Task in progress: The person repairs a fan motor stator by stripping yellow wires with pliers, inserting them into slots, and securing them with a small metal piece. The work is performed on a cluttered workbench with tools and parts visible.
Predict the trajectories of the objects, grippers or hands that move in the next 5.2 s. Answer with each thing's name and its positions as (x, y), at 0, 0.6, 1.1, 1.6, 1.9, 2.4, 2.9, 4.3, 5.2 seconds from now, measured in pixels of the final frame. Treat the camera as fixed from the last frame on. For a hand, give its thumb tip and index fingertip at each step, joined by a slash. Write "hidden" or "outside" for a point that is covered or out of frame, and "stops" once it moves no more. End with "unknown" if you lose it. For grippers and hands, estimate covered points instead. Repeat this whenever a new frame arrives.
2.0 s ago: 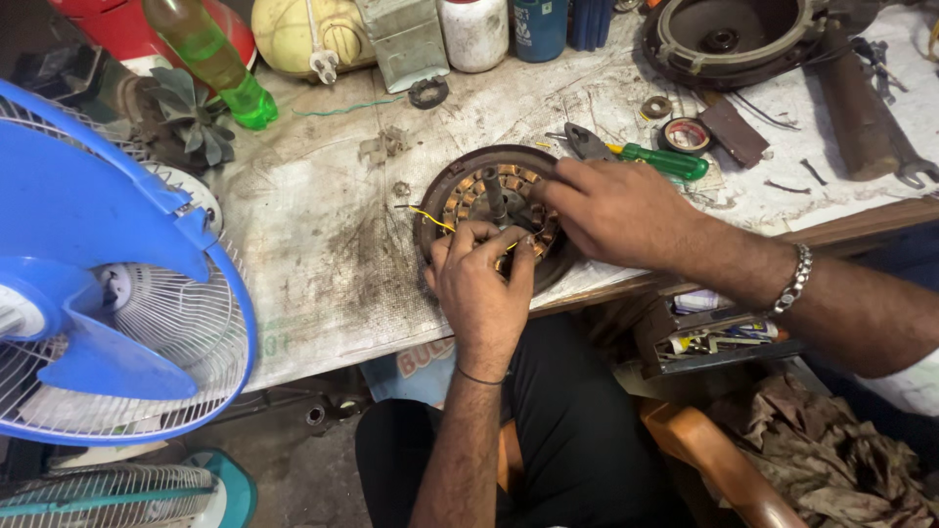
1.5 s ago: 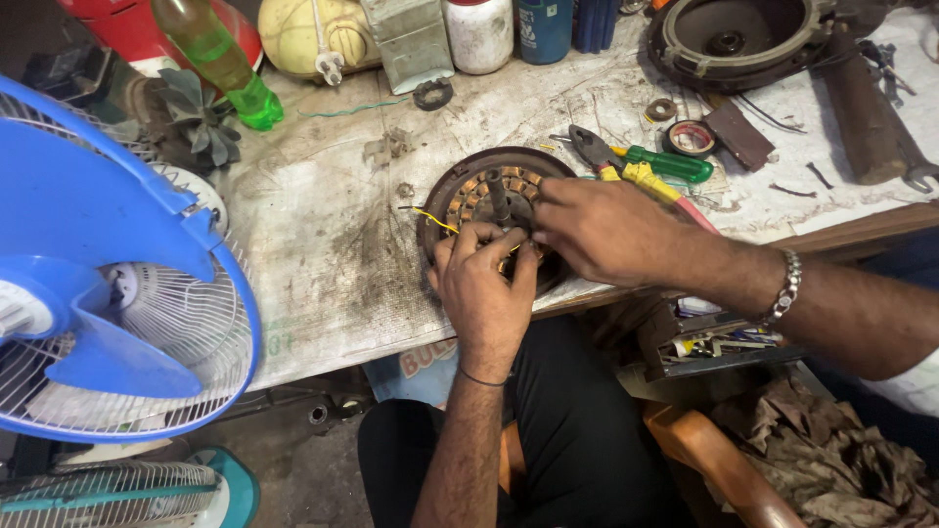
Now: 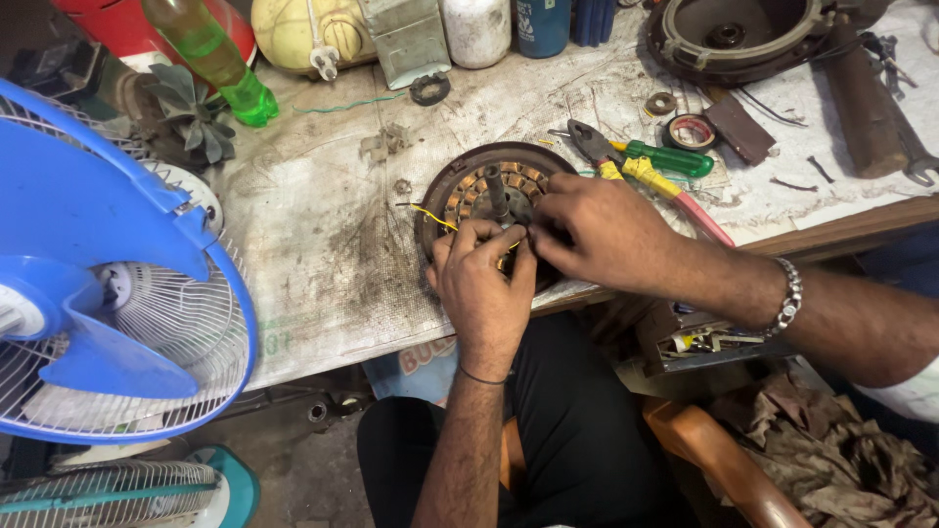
right hand: (542, 242)/(551, 224) (576, 237)/(544, 221) (543, 230)/(546, 227) (575, 235)/(543, 224) (563, 242)/(544, 221) (544, 226)/(548, 216) (571, 233)/(542, 226) (565, 244)/(541, 228) (536, 238)/(540, 225)

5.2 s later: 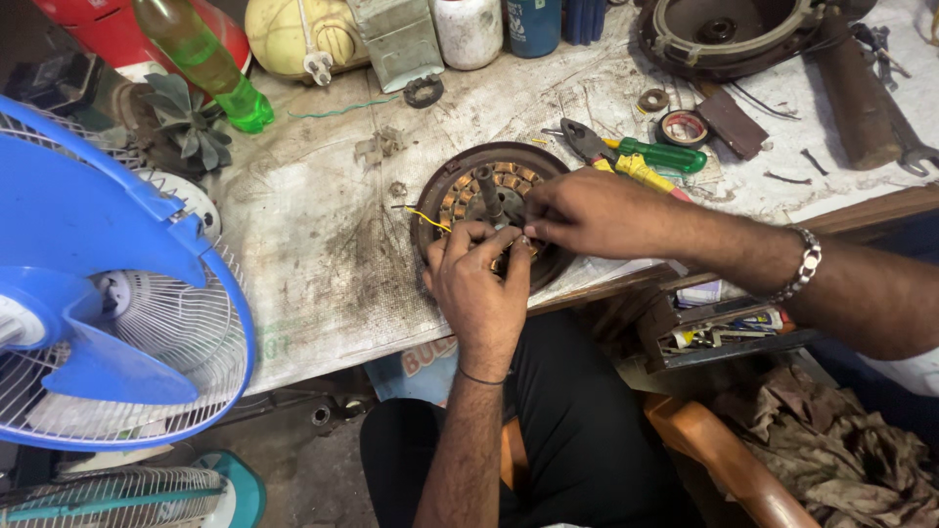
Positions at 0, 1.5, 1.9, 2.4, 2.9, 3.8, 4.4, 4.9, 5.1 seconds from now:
long yellow wire: hidden hidden hidden (496, 240) (490, 246) (491, 245) (495, 293) (534, 251) (518, 252)
left hand: (526, 246)/(517, 235) (526, 246)/(517, 237) (527, 245)/(519, 236) (502, 244)/(501, 223) (512, 235)/(496, 214) (461, 251)/(479, 228) (492, 262)/(508, 240) (509, 254)/(521, 226) (513, 249)/(526, 219)
right hand: (533, 237)/(537, 224) (545, 241)/(536, 226) (539, 238)/(530, 220) (534, 240)/(530, 226) (527, 243)/(530, 224) (599, 201)/(603, 176) (784, 145)/(798, 142) (610, 220)/(602, 182) (592, 222)/(600, 195)

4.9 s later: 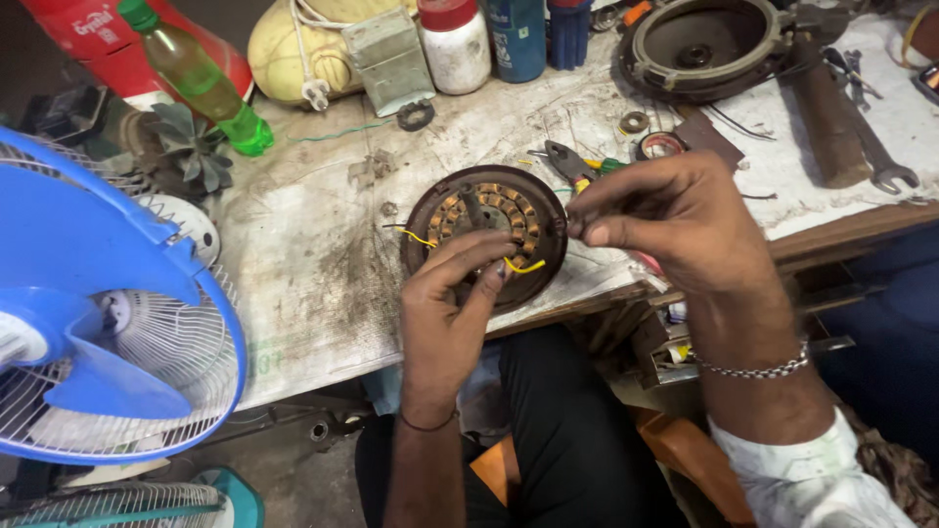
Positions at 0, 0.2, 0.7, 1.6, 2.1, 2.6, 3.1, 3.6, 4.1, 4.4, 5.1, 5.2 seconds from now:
long yellow wire: (521, 268) (505, 269) (527, 232) (548, 238) (549, 239) (548, 241) (549, 245) (545, 244) stops
short black insulating sleeve: hidden hidden (562, 218) (558, 213) (559, 214) (555, 221) hidden hidden hidden (545, 234) stops
left hand: (497, 271)/(508, 244) (500, 266)/(511, 237) (519, 259)/(519, 233) (532, 265)/(541, 233) (533, 265)/(542, 233) (531, 266)/(540, 234) (536, 256)/(542, 240) (539, 253)/(534, 240) (529, 257)/(527, 241) stops
right hand: (593, 238)/(585, 201) (575, 240)/(582, 214) (580, 200)/(567, 184) (576, 200)/(577, 183) (576, 202)/(579, 186) (569, 209)/(574, 188) (560, 225)/(570, 170) (559, 233)/(567, 176) (545, 245)/(546, 187) (560, 231)/(555, 202) (566, 247)/(571, 228) (564, 247)/(564, 225)

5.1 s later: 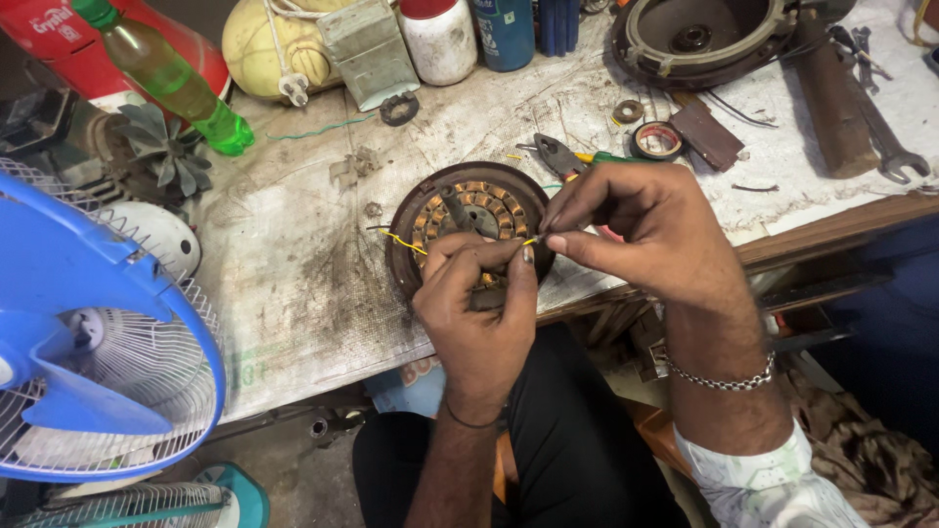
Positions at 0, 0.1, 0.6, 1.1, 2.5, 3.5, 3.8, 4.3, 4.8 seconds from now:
left hand: (525, 256)/(517, 247) (525, 256)/(517, 247) (527, 255)/(517, 249) (528, 258)/(520, 248) (538, 251)/(527, 233) (526, 252)/(516, 233) stops
right hand: (558, 245)/(563, 226) (556, 245)/(556, 222) (553, 246)/(553, 227) (550, 247)/(546, 224) (551, 233)/(548, 215) (528, 244)/(545, 224) (524, 240)/(523, 214) (522, 213)/(520, 224) (515, 242)/(534, 227)

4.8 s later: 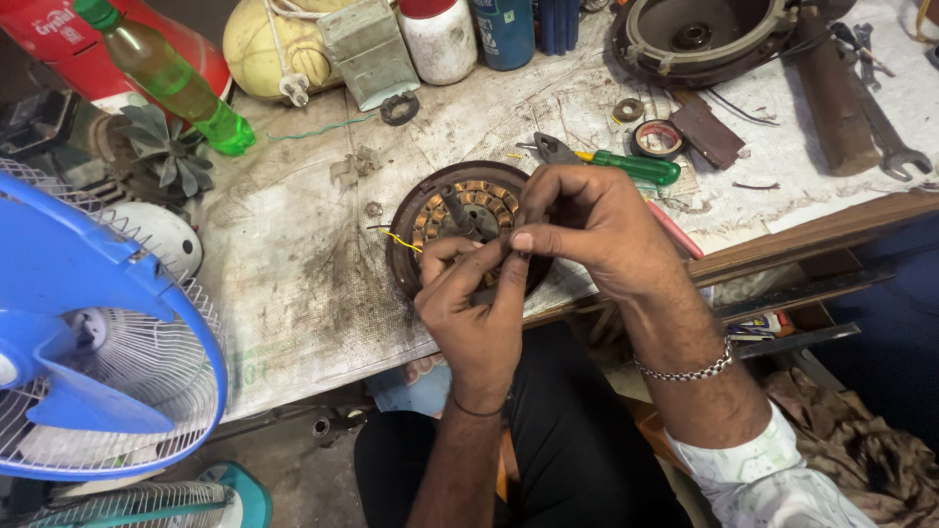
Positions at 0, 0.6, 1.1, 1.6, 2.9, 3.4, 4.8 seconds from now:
long yellow wire: hidden hidden (512, 231) (524, 208) (501, 216) (508, 216) hidden
right hand: (516, 241)/(535, 226) (524, 231)/(526, 217) (523, 223)/(525, 200) (514, 233)/(524, 223) (518, 233)/(510, 241) (513, 246)/(518, 233) (514, 239)/(510, 216)

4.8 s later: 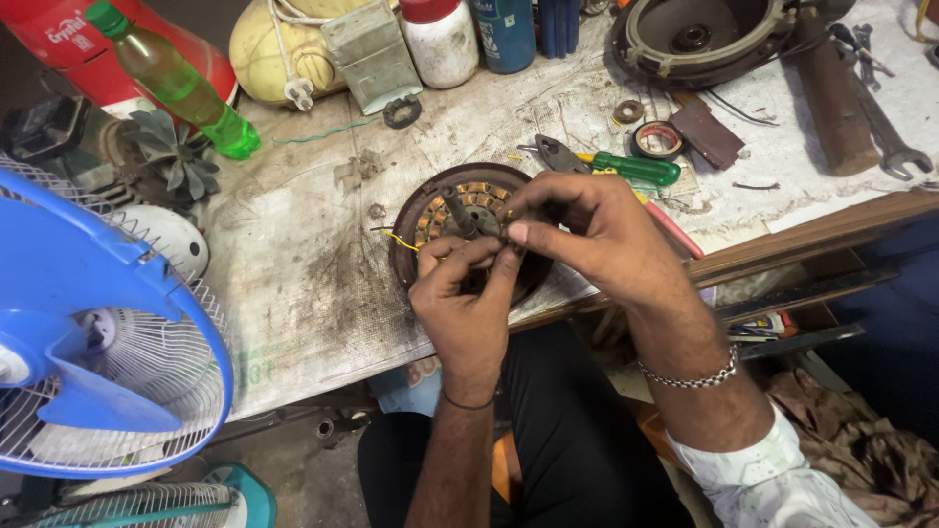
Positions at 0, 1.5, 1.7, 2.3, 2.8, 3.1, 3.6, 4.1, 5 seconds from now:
long yellow wire: hidden hidden hidden (518, 219) (517, 220) (516, 218) (514, 214) (516, 205) (505, 187)
left hand: (516, 250)/(498, 240) (523, 247)/(511, 232) (515, 250)/(507, 233) (519, 247)/(507, 230) (518, 242)/(512, 232) (514, 244)/(510, 234) (511, 248)/(504, 225) (496, 242)/(488, 223) (485, 247)/(477, 229)
right hand: (515, 240)/(512, 218) (526, 225)/(530, 220) (516, 224)/(518, 218) (526, 212)/(516, 205) (526, 210)/(523, 208) (524, 205)/(522, 204) (529, 193)/(521, 186) (522, 196)/(517, 193) (496, 214)/(491, 206)

